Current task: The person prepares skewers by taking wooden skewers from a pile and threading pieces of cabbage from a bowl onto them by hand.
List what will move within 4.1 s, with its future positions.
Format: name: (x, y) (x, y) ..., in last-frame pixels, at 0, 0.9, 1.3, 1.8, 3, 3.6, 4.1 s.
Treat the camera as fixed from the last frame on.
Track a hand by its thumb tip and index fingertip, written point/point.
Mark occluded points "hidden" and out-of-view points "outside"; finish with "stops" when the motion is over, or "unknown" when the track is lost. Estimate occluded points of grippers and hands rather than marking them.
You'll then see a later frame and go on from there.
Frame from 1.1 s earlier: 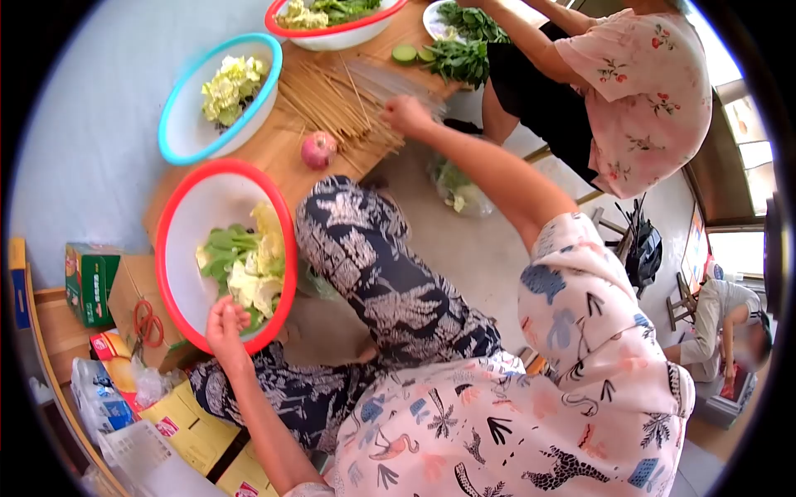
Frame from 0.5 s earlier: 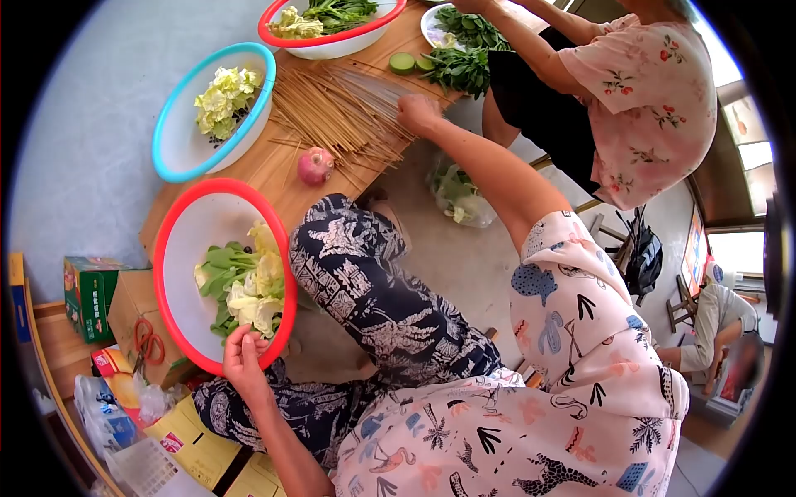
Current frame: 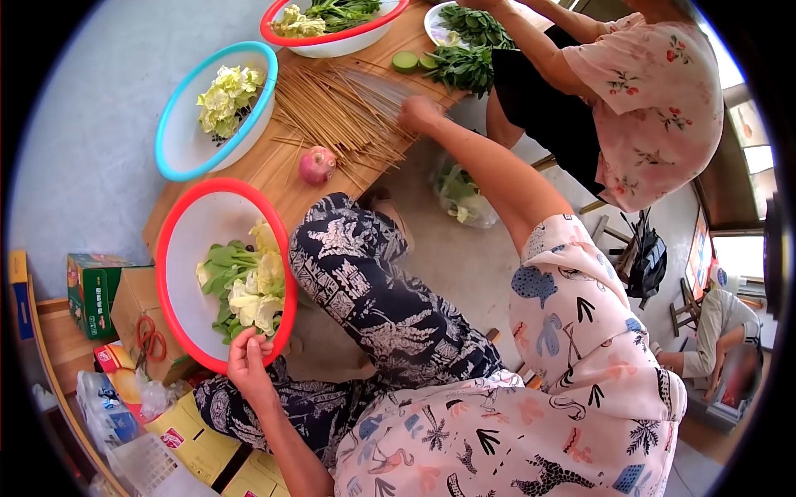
thin skewer: hidden (417, 135) (363, 207) (271, 356) (283, 292) (287, 317) (270, 323)
pale cabbage leaf: hidden hidden hidden hidden (244, 295) (198, 310) (199, 302)
left hand: (252, 338)/(253, 329) (257, 338)/(258, 329) (271, 333)/(283, 314) (290, 363)/(308, 365) (262, 315)/(258, 303) (197, 313)/(197, 308) (196, 314)/(198, 308)
right hand: (405, 116)/(408, 116) (412, 134)/(410, 139) (341, 317)/(334, 312) (241, 352)/(251, 355) (251, 261)/(243, 271) (248, 295)/(244, 306) (234, 308)/(236, 318)

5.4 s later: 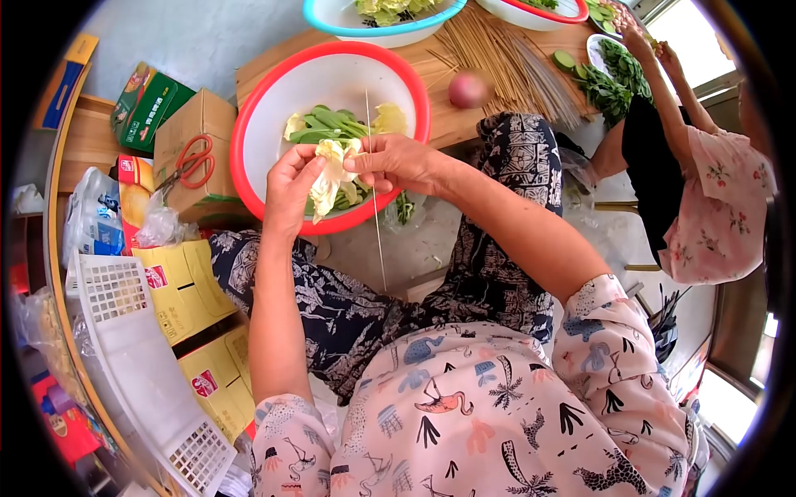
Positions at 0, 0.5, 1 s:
thin skewer: (374, 191) (383, 165) (439, 203)
pale cabbage leaf: (332, 174) (330, 165) (295, 190)
left hand: (321, 157)/(325, 150) (310, 154)/(313, 151) (288, 191)/(283, 181)
right hand: (346, 160)/(352, 166) (359, 158)/(365, 160) (424, 211)/(423, 203)

